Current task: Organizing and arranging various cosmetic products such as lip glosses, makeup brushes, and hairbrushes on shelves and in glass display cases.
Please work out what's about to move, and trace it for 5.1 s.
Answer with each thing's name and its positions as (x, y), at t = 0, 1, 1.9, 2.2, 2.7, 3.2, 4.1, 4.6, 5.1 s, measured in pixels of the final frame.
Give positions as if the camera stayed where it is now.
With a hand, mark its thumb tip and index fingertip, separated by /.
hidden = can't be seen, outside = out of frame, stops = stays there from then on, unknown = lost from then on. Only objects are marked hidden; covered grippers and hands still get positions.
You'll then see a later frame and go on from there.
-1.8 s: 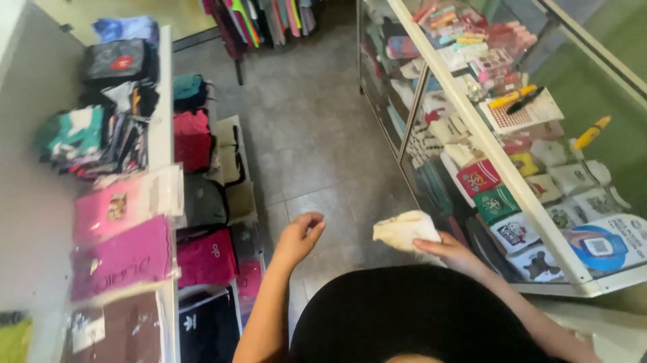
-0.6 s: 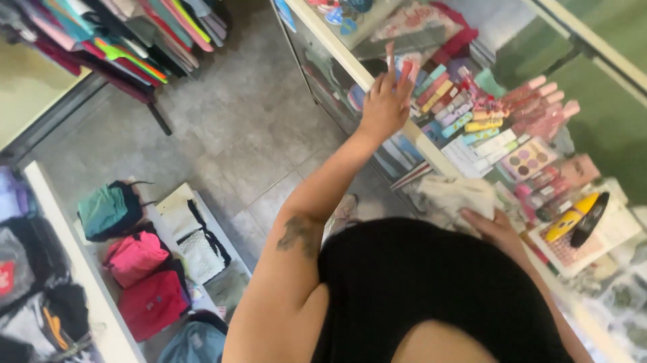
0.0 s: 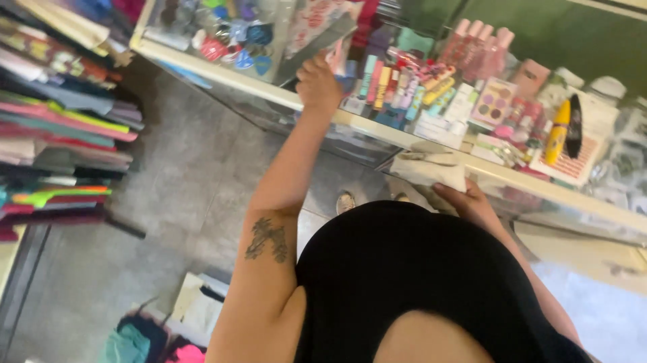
cream cleaning cloth: (430, 168) (431, 163) (461, 149) (400, 122) (461, 64) (391, 167) (385, 142) (394, 151) (352, 157)
pink lip gloss tubes: (338, 56) (339, 47) (343, 41) (365, 79) (407, 152) hidden hidden hidden (314, 141)
left hand: (338, 82)/(316, 60) (332, 68)/(324, 35) (349, 55)/(337, 35) (409, 106)/(393, 99) (420, 167)/(423, 141) (425, 196)/(435, 174) (381, 174)/(370, 188) (383, 193)/(373, 201) (365, 209)/(363, 200)
right hand: (437, 186)/(431, 175) (437, 180)/(429, 164) (460, 168)/(461, 151) (402, 145)/(412, 98) (478, 80)/(485, 50) (394, 176)/(398, 158) (374, 197)/(393, 147) (390, 175)/(399, 165) (364, 195)/(352, 158)

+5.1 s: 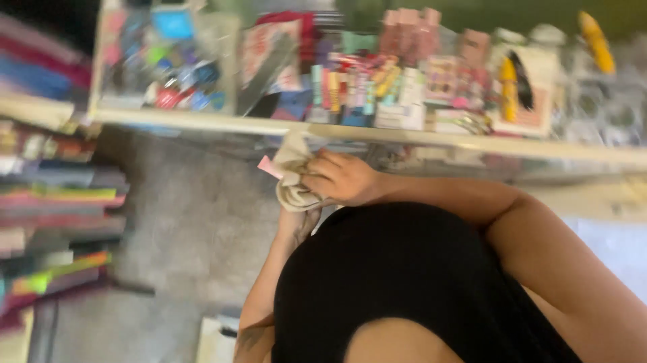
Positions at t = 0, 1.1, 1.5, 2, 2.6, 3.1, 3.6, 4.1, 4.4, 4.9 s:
cream cleaning cloth: (295, 176) (387, 349) (363, 342) outside outside outside outside outside (432, 327) (407, 243)
pink lip gloss tubes: (271, 167) (388, 319) outside outside outside outside outside outside (447, 353) (357, 289)
left hand: (335, 219)/(332, 211) (401, 306)/(379, 298) outside outside outside outside outside outside (471, 348)/(451, 338) (377, 279)/(364, 270)
right hand: (313, 208)/(298, 177) (394, 353)/(391, 341) (356, 347)/(358, 336) outside outside outside outside outside (432, 339)/(418, 328) (413, 261)/(397, 242)

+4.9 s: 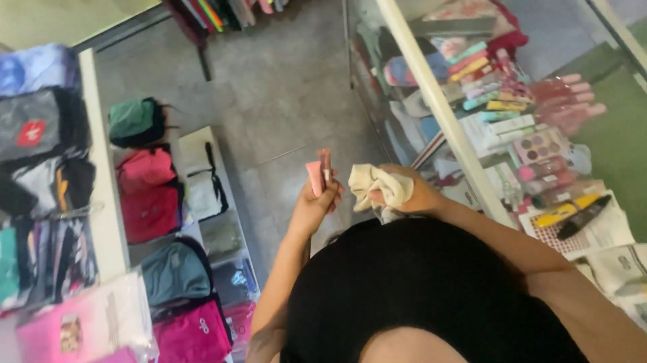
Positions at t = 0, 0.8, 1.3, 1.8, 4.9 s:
cream cleaning cloth: (380, 187) (528, 203) (458, 143) (199, 185) outside
pink lip gloss tubes: (319, 173) (472, 44) hidden hidden hidden
left hand: (336, 184)/(336, 173) (457, 58)/(455, 28) (430, 147)/(437, 119) (203, 193)/(182, 167) outside
right hand: (368, 199)/(376, 179) (523, 199)/(545, 195) (436, 156)/(448, 154) (222, 179)/(205, 165) outside

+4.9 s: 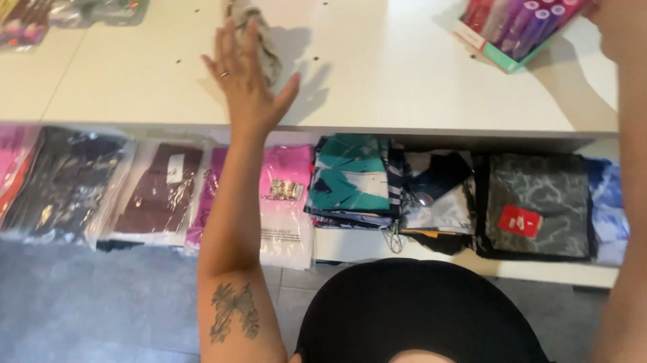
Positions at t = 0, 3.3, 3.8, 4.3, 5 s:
cream cleaning cloth: (259, 42) (248, 69) stops
mint-green display box of red and purple lip glosses: (518, 28) hidden hidden outside outside
heart-patterned display box of pink lip glosses: hidden hidden (572, 94) outside outside
left hand: (300, 73)/(252, 24) (286, 75)/(197, 60) (535, 156)/(547, 48) outside/(589, 52) (618, 128)/(628, 78)

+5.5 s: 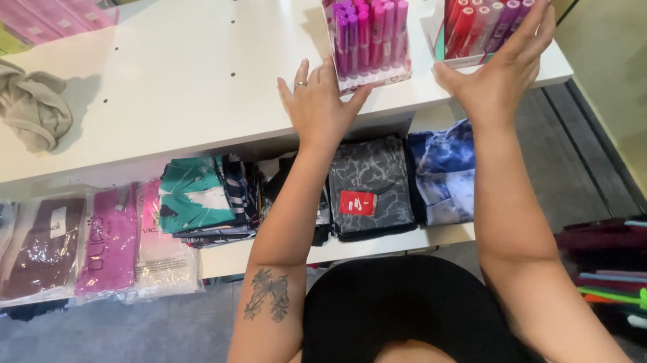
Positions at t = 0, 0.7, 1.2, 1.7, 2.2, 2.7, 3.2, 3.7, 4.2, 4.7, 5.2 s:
mint-green display box of red and purple lip glosses: (485, 28) (467, 45) (470, 46) (470, 46) (470, 46) (470, 46) (470, 46) (470, 46) hidden hidden hidden
heart-patterned display box of pink lip glosses: (370, 42) (386, 51) (388, 62) stops
left hand: (372, 89)/(330, 64) (378, 90)/(349, 61) (406, 122)/(361, 98) (539, 185)/(519, 169) (542, 88)/(520, 79) (490, 13)/(467, 18) outside outside outside outside (105, 10)/(92, 10)
right hand: (436, 65)/(540, 6) (427, 64)/(520, 16) (584, 190)/outside outside (644, 75)/outside outside outside outside outside outside outside

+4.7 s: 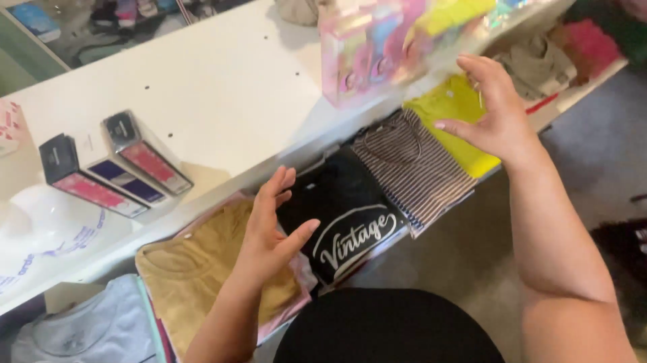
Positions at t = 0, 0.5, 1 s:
pink packaged facial brushes: (372, 50) (357, 47) (322, 42)
left hand: (314, 218)/(280, 164) (352, 93)/(291, 39) (305, 104)/(274, 65)
right hand: (437, 119)/(458, 52) (396, 33)/(410, 0) (362, 13)/outside

